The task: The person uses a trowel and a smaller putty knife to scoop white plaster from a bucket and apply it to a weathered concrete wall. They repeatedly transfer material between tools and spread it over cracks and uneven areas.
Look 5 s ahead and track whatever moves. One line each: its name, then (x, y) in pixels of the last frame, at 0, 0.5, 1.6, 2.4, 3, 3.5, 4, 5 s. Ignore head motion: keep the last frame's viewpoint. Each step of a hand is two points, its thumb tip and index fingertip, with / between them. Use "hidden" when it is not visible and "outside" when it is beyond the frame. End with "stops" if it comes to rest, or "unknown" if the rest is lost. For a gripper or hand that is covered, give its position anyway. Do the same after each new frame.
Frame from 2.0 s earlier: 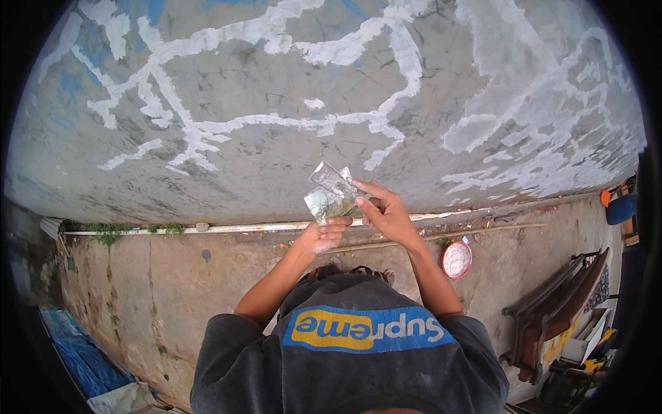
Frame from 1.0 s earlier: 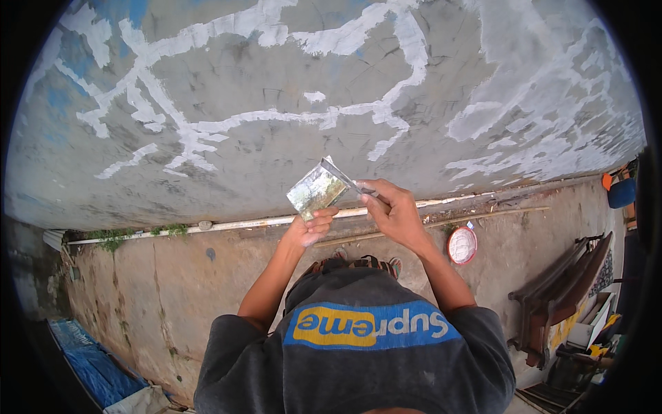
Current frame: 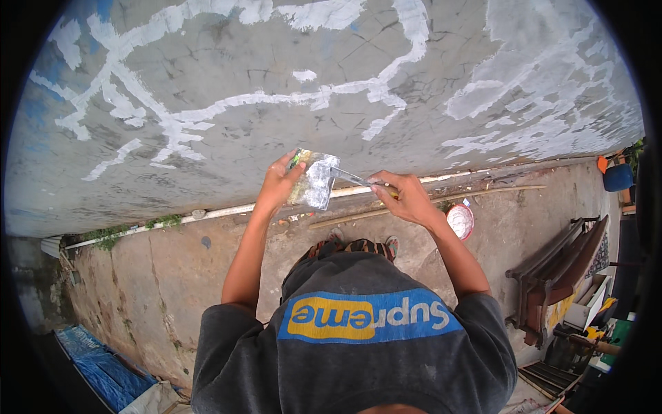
rectangular metal trowel plate: (313, 179) (308, 173) (315, 160) (308, 160) (362, 183) (460, 225) (499, 230) (495, 226)
small putty knife with yellow handle: (367, 183) (373, 174) (358, 163) (359, 171) (422, 199) (483, 239) (507, 238) (520, 254)
left hand: (306, 163)/(298, 153) (296, 162)/(283, 144) (307, 157)/(298, 143) (288, 144)/(298, 138) (355, 163)/(359, 155) (467, 202)/(464, 192) (502, 217)/(503, 219) (503, 209)/(498, 197)
right hand: (375, 192)/(371, 184) (380, 184)/(375, 168) (365, 186)/(356, 169) (372, 195)/(356, 181) (429, 202)/(417, 207) (492, 238)/(480, 251) (501, 250)/(514, 239) (524, 262)/(524, 254)

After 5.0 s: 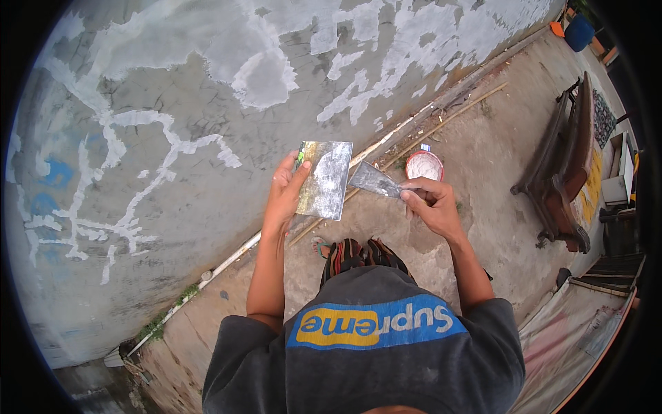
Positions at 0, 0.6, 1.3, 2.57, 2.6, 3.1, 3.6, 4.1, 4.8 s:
rectangular metal trowel plate: (323, 180) (319, 180) (331, 179) (394, 176) (395, 177) (402, 181) (401, 184) (400, 182) (403, 189)
small putty knife with yellow handle: (390, 188) (397, 205) (395, 186) (422, 183) (422, 184) (420, 188) (419, 181) (424, 185) (419, 183)
left hand: (309, 161)/(314, 151) (301, 166)/(297, 156) (317, 173)/(311, 161) (392, 172)/(395, 175) (392, 173)/(395, 175) (401, 176)/(404, 178) (400, 176)/(404, 178) (398, 175)/(402, 178) (401, 181)/(403, 185)
right hand: (402, 195)/(398, 186) (403, 210)/(401, 209) (396, 192)/(397, 194) (425, 187)/(425, 187) (424, 187)/(423, 187) (421, 190)/(420, 189) (421, 183)/(420, 181) (427, 188)/(426, 186) (421, 184)/(420, 183)

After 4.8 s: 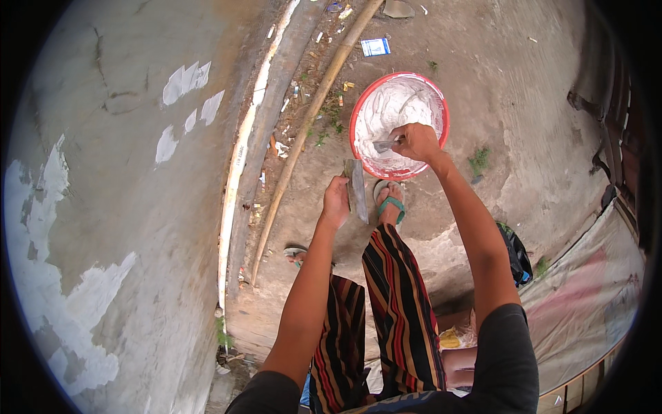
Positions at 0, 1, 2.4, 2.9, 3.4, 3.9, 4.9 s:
rectangular metal trowel plate: (357, 189) outside outside outside outside outside outside

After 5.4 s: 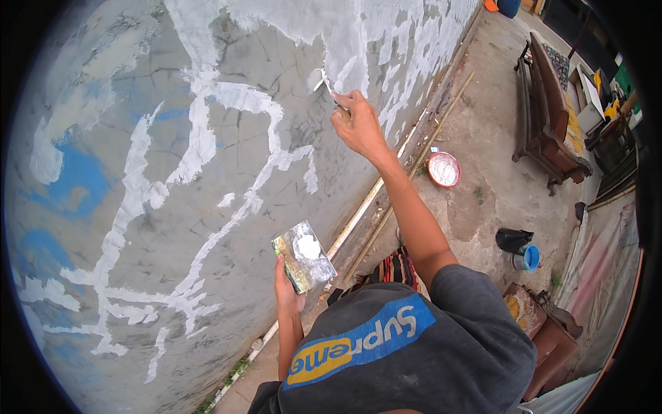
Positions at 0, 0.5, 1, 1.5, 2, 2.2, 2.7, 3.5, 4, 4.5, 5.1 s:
rectangular metal trowel plate: (304, 257) (307, 255) (308, 257) (317, 252) (316, 254) (313, 257) (316, 253) stops
small putty knife with yellow handle: (333, 94) (320, 103) (284, 125) (329, 79) (325, 77) (322, 100) (334, 127) (339, 104) (330, 122) (304, 127) (319, 86)
left hand: (278, 255)/(293, 244) (280, 253)/(295, 242) (283, 255)/(295, 245) (291, 249)/(307, 240) (289, 250)/(305, 240) (287, 253)/(303, 244) (292, 250)/(305, 242) (298, 247)/(309, 239) stops
right hand: (334, 114)/(331, 94) (327, 123)/(321, 102) (284, 155)/(280, 129) (334, 100)/(329, 80) (332, 101)/(326, 79) (334, 119)/(326, 95) (344, 148)/(334, 126) (355, 128)/(342, 106) (344, 141)/(332, 118) (309, 153)/(302, 129) (328, 112)/(320, 92)

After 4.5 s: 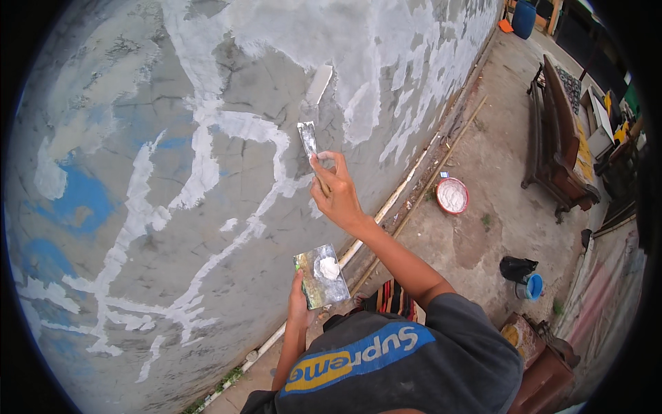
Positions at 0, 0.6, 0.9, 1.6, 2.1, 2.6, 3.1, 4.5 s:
small putty knife with yellow handle: (312, 154) (330, 114) (348, 108) (350, 111) (347, 121) (318, 106) (341, 90) (361, 99)
right hand: (316, 181)/(310, 156) (337, 142)/(331, 120) (348, 131)/(348, 109) (354, 135)/(350, 114) (353, 144)/(350, 122) (312, 139)/(313, 114) (348, 114)/(342, 92) (359, 111)/(358, 95)

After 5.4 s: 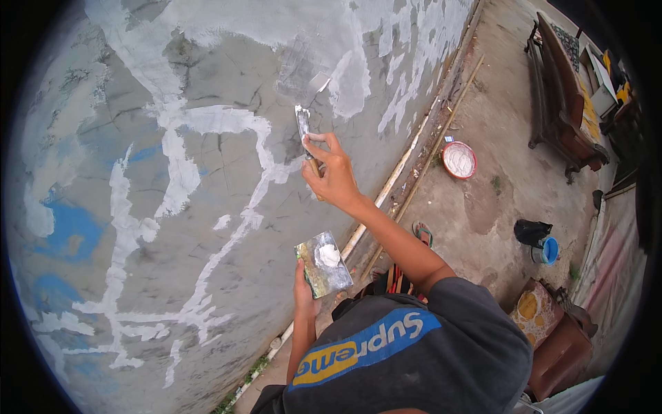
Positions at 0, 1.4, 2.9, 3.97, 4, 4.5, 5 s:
small putty knife with yellow handle: (306, 138) (303, 138) (301, 165) (315, 172) (316, 173) (310, 178) (301, 183)
right hand: (306, 164)/(304, 141) (300, 165)/(299, 142) (300, 183)/(300, 160) (320, 178)/(316, 155) (318, 190)/(313, 166) (313, 194)/(307, 172) (303, 197)/(296, 175)

